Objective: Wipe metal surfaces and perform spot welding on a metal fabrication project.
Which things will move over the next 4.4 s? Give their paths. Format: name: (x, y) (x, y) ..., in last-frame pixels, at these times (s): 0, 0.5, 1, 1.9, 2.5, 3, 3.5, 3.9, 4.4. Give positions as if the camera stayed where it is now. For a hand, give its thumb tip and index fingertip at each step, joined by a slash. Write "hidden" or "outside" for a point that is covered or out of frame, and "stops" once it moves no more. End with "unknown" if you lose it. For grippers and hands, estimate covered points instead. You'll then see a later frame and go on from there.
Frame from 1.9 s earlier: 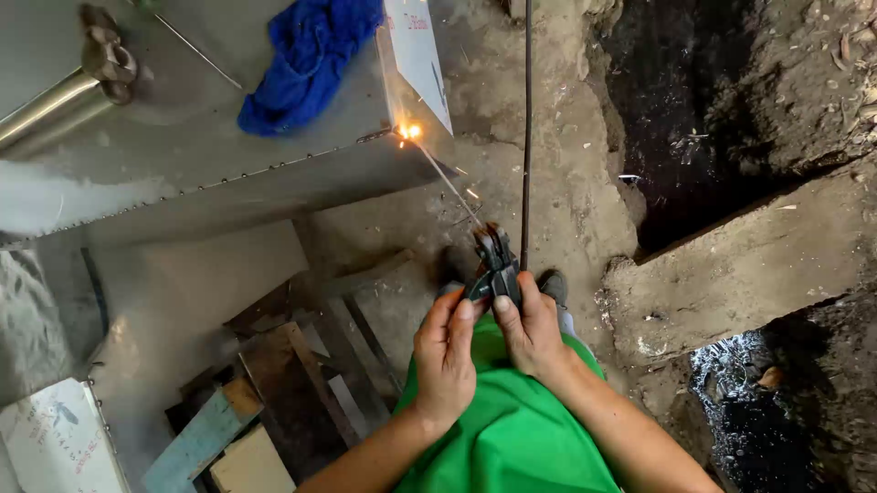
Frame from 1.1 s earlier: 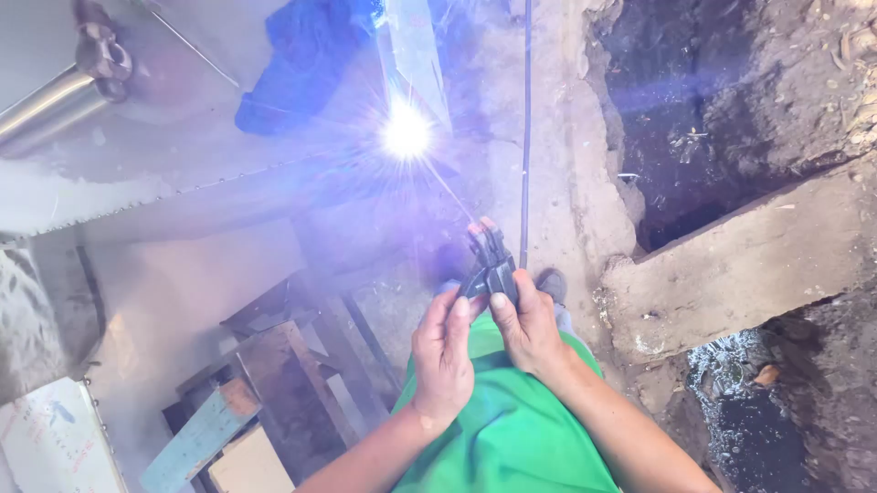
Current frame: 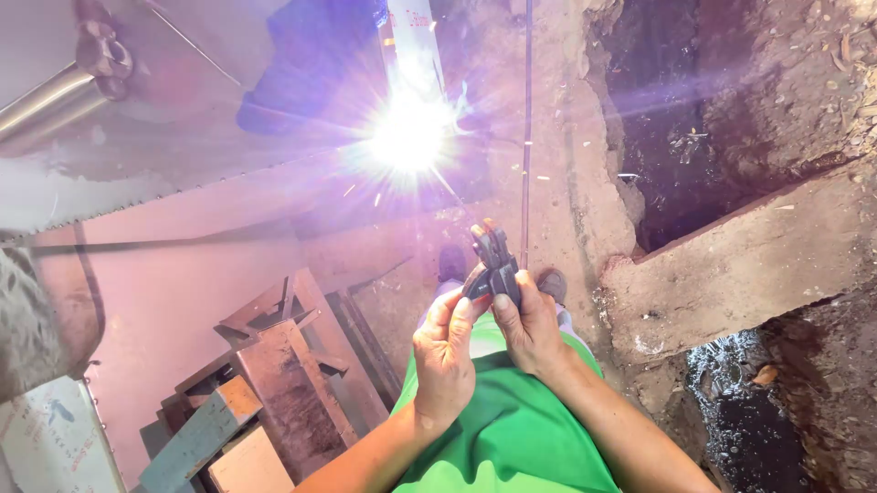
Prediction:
black welding electrode holder with rod: (496, 264) (497, 261) (496, 262) (547, 247) (561, 243) (566, 248) (572, 244) stops
blue cloth: (308, 63) (308, 63) (308, 63) (367, 16) (378, 104) (375, 106) (367, 102) (376, 118) (376, 115)
left hand: (462, 306)/(476, 287) (466, 303)/(479, 288) (464, 301)/(480, 287) (335, 46)/outside (387, 149)/(409, 127) (383, 153)/(385, 144) (389, 151)/(387, 150) (374, 161)/(385, 153) (396, 167)/(403, 163)
right hand: (498, 295)/(501, 295) (496, 292)/(503, 295) (495, 292)/(502, 294) (539, 285)/(528, 277) (551, 277)/(538, 274) (554, 281)/(540, 277) (558, 277)/(542, 273) (560, 274)/(546, 270) (559, 271)/(544, 267)

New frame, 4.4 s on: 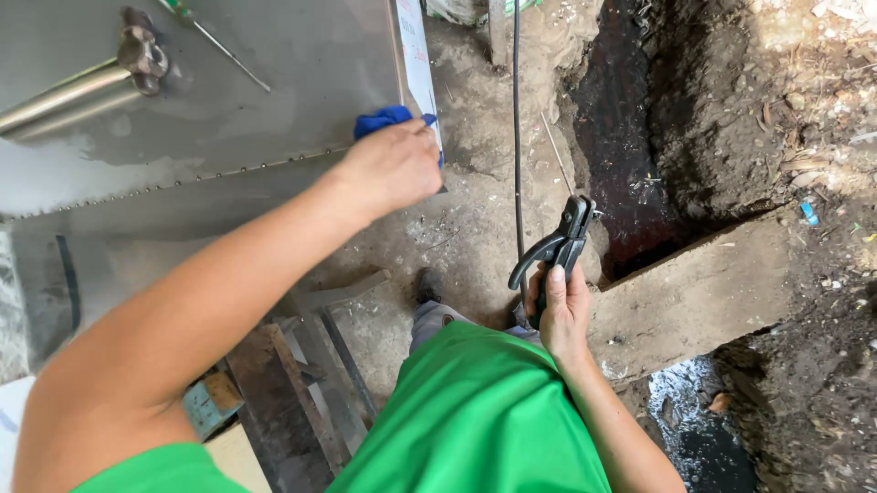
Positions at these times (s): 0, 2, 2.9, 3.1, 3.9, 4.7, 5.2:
black welding electrode holder with rod: (567, 241) (573, 237) (603, 244) (621, 255) (579, 239) (593, 248) (601, 264)
blue cloth: (392, 123) hidden (419, 168) (422, 178) (394, 143) outside outside
right hand: (558, 269)/(542, 267) (564, 263)/(547, 262) (592, 272)/(573, 267) (607, 281)/(587, 276) (571, 267)/(556, 266) (576, 270)/(563, 267) (586, 282)/(569, 279)

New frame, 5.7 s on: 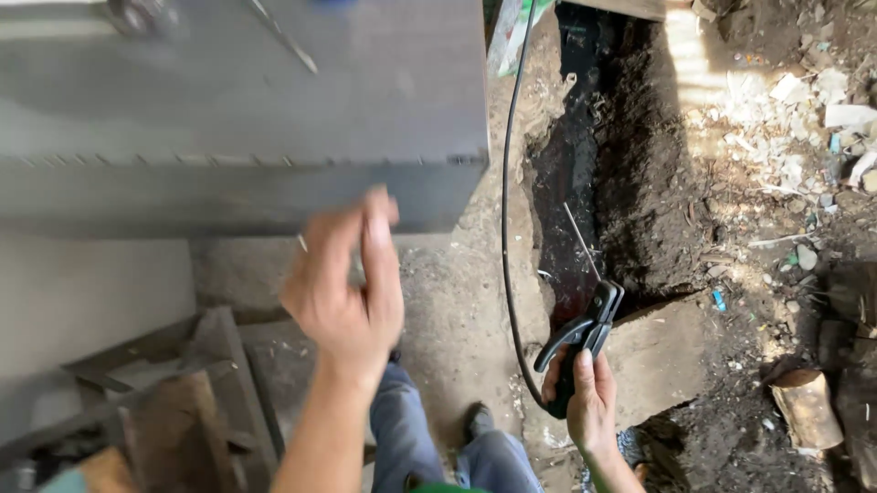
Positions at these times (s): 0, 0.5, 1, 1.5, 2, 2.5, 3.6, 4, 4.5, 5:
black welding electrode holder with rod: (592, 330) (590, 345) (600, 349) (607, 352) (630, 372) (630, 388) (692, 331) (751, 276) (759, 230) (717, 267)
left hand: (383, 203)/(385, 188) (364, 201)/(377, 201) (365, 184)/(382, 175) (358, 178)/(375, 180) (362, 256)/(381, 258) (324, 261)/(365, 256) (521, 46)/(500, 26) (534, 124)/(497, 89) (220, 131)/(227, 106) (448, 242)/(431, 238)
right hand: (589, 352)/(563, 349) (586, 359)/(564, 358) (598, 363)/(576, 360) (602, 367)/(579, 368) (624, 397)/(599, 391) (633, 410)/(610, 409) (705, 372)/(677, 363) (778, 323)/(741, 280) (793, 292)/(792, 207) (762, 312)/(729, 235)

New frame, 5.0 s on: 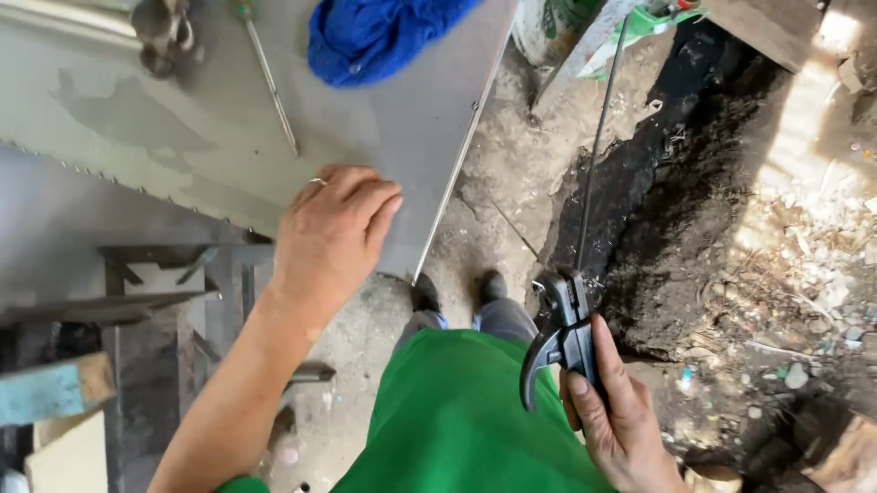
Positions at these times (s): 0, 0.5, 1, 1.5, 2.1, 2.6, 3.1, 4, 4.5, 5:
black welding electrode holder with rod: (571, 333) (571, 343) (551, 348) (540, 340) (537, 341) (544, 342) (613, 311) (593, 263) stops
blue cloth: (384, 36) (384, 36) (384, 36) (384, 36) (384, 36) (384, 36) (431, 63) (378, 222) stops
left hand: (384, 191)/(374, 179) (345, 144)/(337, 142) (515, 393)/(523, 353) (507, 378)/(519, 350) (503, 379)/(515, 349) (506, 379)/(514, 344) (412, 79)/(411, 54) (445, 275)/(405, 239) (550, 313)/(548, 275) (553, 310)/(550, 275)
right hand: (573, 381)/(596, 317) (571, 390)/(598, 327) (572, 398)/(592, 334) (562, 394)/(576, 329) (558, 393)/(570, 328) (564, 394)/(579, 331) (608, 374)/(651, 309) (595, 312)/(629, 247) (599, 311)/(620, 250) (600, 310)/(617, 250)

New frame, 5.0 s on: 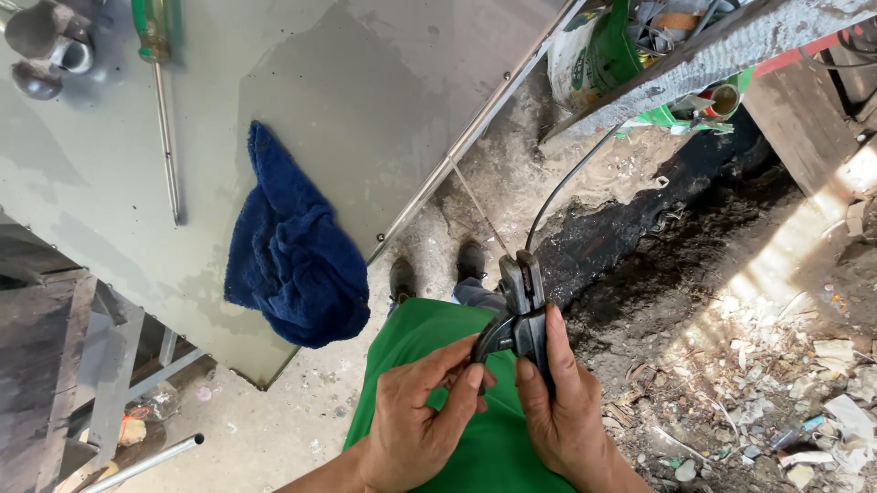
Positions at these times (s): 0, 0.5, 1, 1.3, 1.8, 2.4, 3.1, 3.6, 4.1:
black welding electrode holder with rod: (526, 318) (525, 316) (523, 313) (530, 314) (575, 297) (563, 267) (538, 244) (537, 240) (530, 232)
blue cloth: (297, 252) (297, 252) (297, 252) (297, 252) (360, 188) (310, 220) stops
left hand: (479, 376)/(482, 335) (478, 373)/(484, 335) (477, 371)/(483, 330) (476, 370)/(476, 324) (387, 250)/(334, 198) (502, 325)/(498, 296) (489, 310)/(480, 278) (491, 307)/(483, 275) (484, 301)/(476, 267)
right hand: (526, 366)/(554, 310) (527, 364)/(555, 307) (527, 360)/(554, 303) (532, 363)/(561, 305) (564, 341)/(606, 283) (555, 317)/(597, 258) (544, 300)/(576, 233) (545, 295)/(575, 230) (541, 286)/(567, 219)

